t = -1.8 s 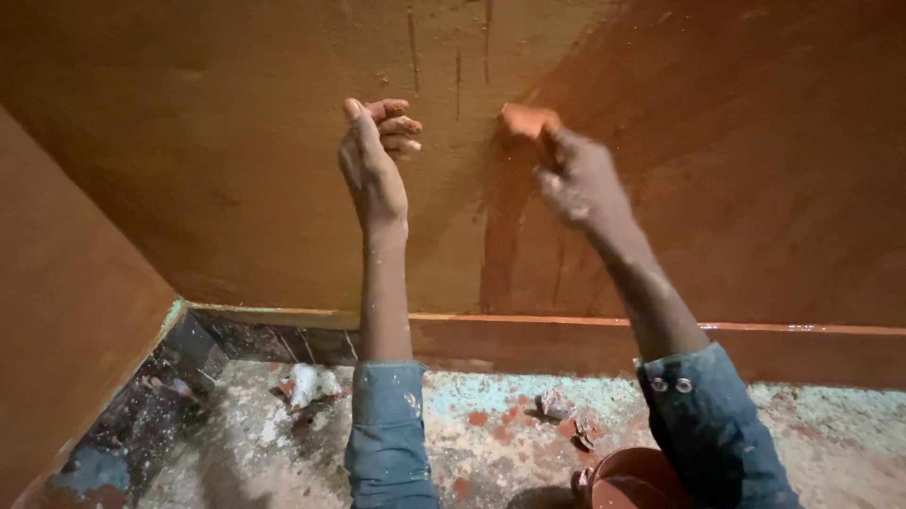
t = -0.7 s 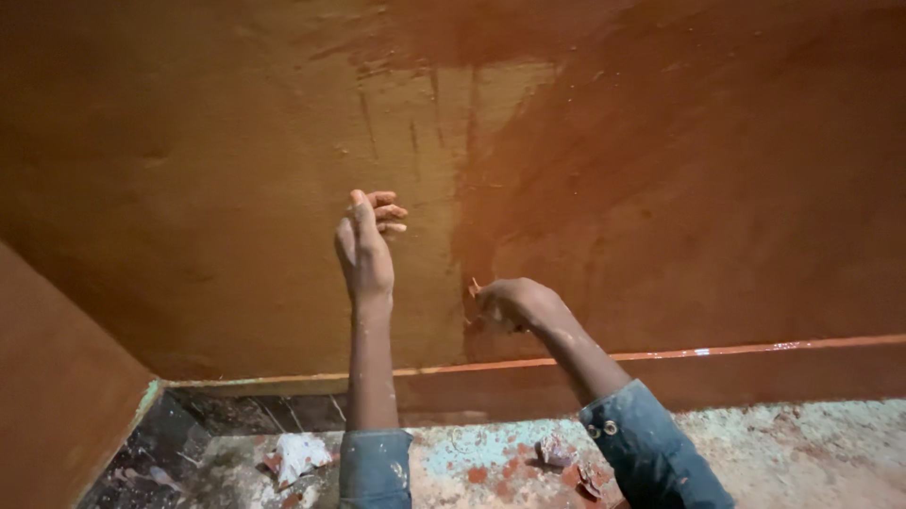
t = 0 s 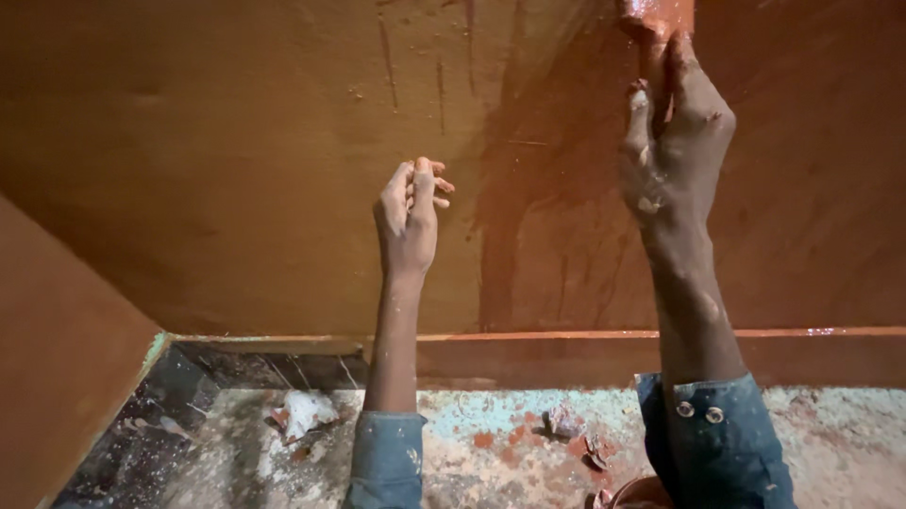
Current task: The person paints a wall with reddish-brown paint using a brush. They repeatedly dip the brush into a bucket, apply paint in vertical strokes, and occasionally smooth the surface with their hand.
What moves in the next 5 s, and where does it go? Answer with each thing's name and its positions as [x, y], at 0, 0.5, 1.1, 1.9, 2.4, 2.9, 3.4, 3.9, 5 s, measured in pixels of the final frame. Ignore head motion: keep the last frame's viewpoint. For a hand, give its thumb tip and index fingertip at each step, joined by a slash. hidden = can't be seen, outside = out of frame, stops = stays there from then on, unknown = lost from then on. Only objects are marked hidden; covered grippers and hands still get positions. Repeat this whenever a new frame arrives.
paint-covered orange paintbrush: [657, 20] [550, 127] [628, 219] [743, 504] outside [693, 506] [663, 117] [565, 164] [726, 43]
left hand: [423, 162]/[442, 170] [447, 167]/[462, 173] [553, 233]/[541, 228] [701, 443]/[636, 456] [687, 401]/[664, 399] [652, 358]/[639, 316] [555, 157]/[531, 151] [484, 141]/[477, 137] [500, 154]/[498, 147]
right hand: [649, 93]/[661, 47] [558, 191]/[563, 152] [674, 253]/[675, 262] outside outside [696, 493]/[679, 486] [702, 175]/[704, 129] [579, 213]/[570, 197] [711, 106]/[715, 95]

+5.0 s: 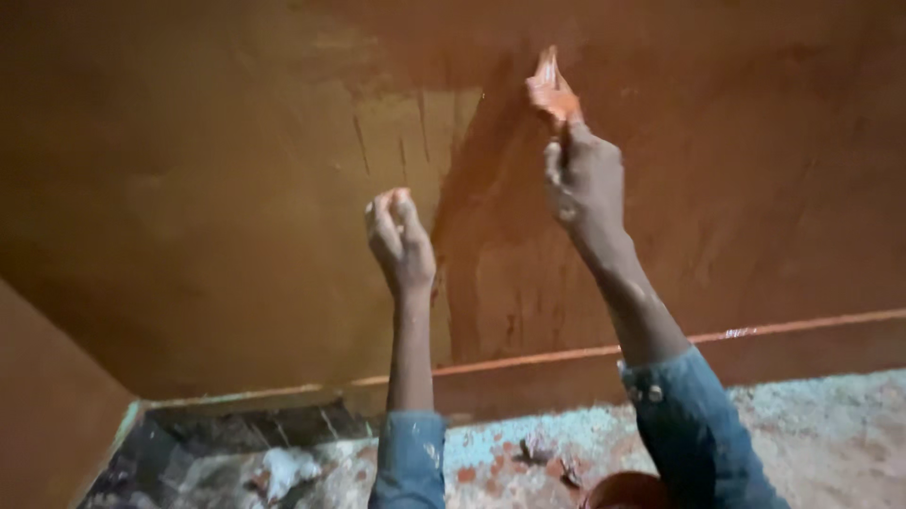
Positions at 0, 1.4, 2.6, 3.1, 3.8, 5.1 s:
paint-covered orange paintbrush: [556, 99] [467, 109] [448, 312] [492, 104] [416, 197] [488, 293]
left hand: [400, 198]/[402, 193] [400, 196]/[384, 190] [379, 199]/[376, 202] [375, 208]/[373, 210] [337, 225]/[358, 218] [338, 226]/[360, 227]
right hand: [557, 145]/[560, 136] [474, 167]/[484, 122] [460, 299]/[452, 305] [495, 154]/[506, 115] [440, 225]/[424, 209] [494, 282]/[497, 277]

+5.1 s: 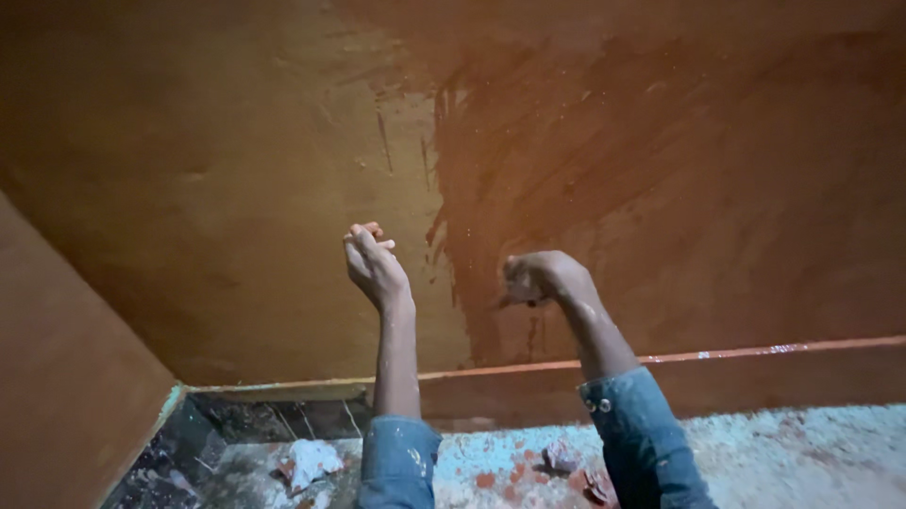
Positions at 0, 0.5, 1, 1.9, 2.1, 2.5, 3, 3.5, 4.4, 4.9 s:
paint-covered orange paintbrush: [504, 300] [578, 111] [526, 367] [589, 109] [532, 104] [452, 147] [481, 334] [441, 286] [464, 328] [524, 396]
left hand: [353, 227]/[376, 227] [376, 222]/[395, 226] [398, 221]/[422, 230] [409, 227]/[424, 236] [390, 241]/[402, 246] [337, 243]/[352, 251] [365, 235]/[383, 239] [368, 240]/[381, 241] [413, 218]/[415, 233] [499, 362]/[496, 352]
right hand: [511, 289]/[515, 284] [567, 175]/[581, 143] [500, 366]/[507, 357] [577, 159]/[594, 108] [526, 170]/[541, 105] [463, 200]/[459, 166] [479, 326]/[486, 337] [442, 293]/[466, 294] [455, 360]/[461, 348] [512, 408]/[544, 403]

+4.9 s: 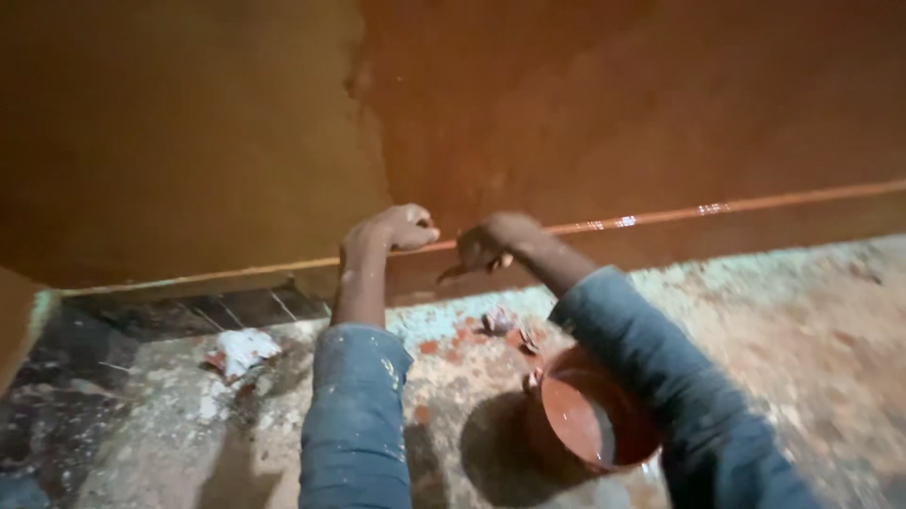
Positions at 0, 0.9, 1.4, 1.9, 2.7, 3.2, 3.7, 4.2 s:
paint-covered orange paintbrush: [459, 269] [602, 389] [570, 391] [550, 407] [533, 374] [553, 391] [563, 391] [560, 400]
reddish-brown paint bucket: [595, 410] [595, 410] [595, 410] [595, 410] [587, 407] [587, 406] [585, 402] [577, 400]
left hand: [431, 237]/[428, 229] [583, 285]/[577, 264] [553, 332]/[553, 316] [514, 417]/[544, 339] [499, 391]/[507, 340] [531, 423]/[537, 332] [524, 424]/[532, 330] [513, 418]/[527, 335]
right hand: [447, 281]/[478, 273] [596, 424]/[595, 414] [585, 398]/[573, 400] [552, 418]/[533, 414] [550, 422]/[535, 413] [564, 397]/[551, 385] [576, 398]/[562, 383] [573, 418]/[560, 400]

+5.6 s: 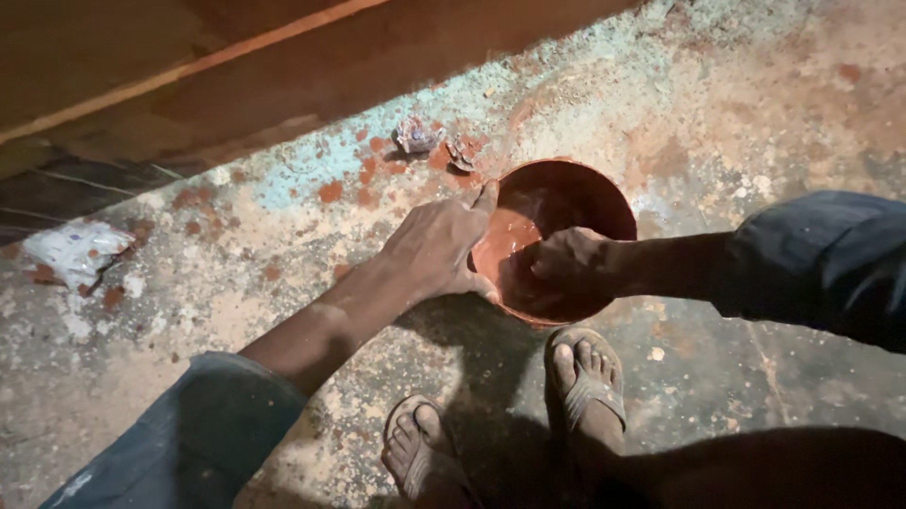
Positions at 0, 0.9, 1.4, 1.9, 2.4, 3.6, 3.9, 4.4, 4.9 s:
paint-covered orange paintbrush: [531, 262] [518, 278] [381, 224] [387, 212] [382, 223] [390, 163] [349, 190] [358, 209] [378, 208]
reddish-brown paint bucket: [552, 243] [532, 266] [364, 234] [261, 285] [261, 285] [261, 285] [261, 285] [248, 293] [142, 359]
left hand: [484, 295]/[478, 183] [474, 224]/[456, 193] [321, 181]/[300, 185] [270, 247]/[270, 171] [245, 253]/[241, 207] [222, 246]/[196, 186] [243, 232]/[210, 192] [313, 250]/[306, 142] [331, 266]/[300, 133]
right hand: [553, 280]/[565, 279] [530, 298]/[523, 285] [411, 230]/[399, 218] [407, 244]/[391, 233] [395, 256]/[366, 241] [435, 166]/[405, 155] [377, 224]/[367, 203] [384, 242]/[369, 221] [404, 229]/[397, 208]

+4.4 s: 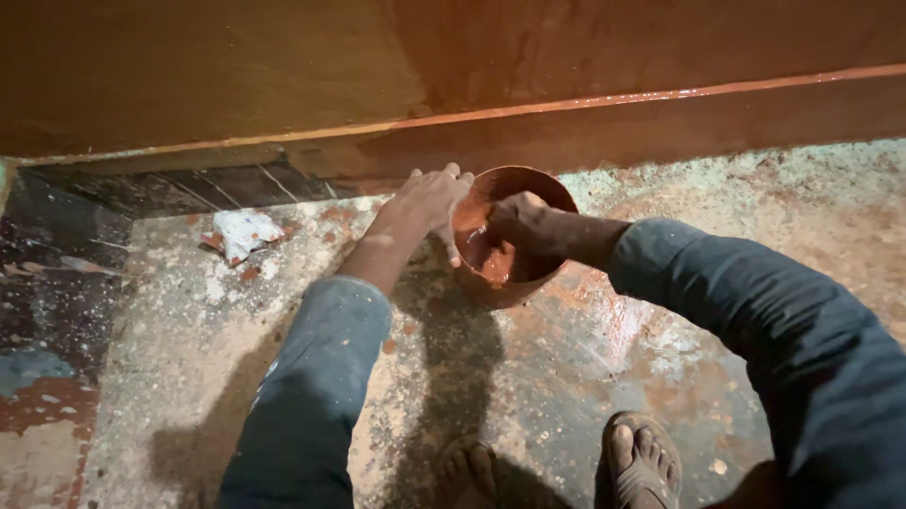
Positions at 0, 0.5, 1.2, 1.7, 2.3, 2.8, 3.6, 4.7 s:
reddish-brown paint bucket: [512, 235] [508, 231] [507, 230] [510, 230] [519, 214] [509, 221] [495, 239] [497, 238]
left hand: [449, 263]/[468, 180] [466, 276]/[474, 171] [465, 280]/[466, 168] [467, 271]/[467, 174] [444, 243]/[462, 177] [445, 241]/[458, 173] [464, 169]/[452, 214] [470, 163]/[454, 189]
right hand: [504, 273]/[495, 253] [515, 271]/[512, 252] [512, 240]/[514, 237] [510, 246]/[506, 234] [512, 240]/[509, 239] [504, 277]/[492, 273] [493, 264]/[496, 262] [503, 244]/[506, 221]

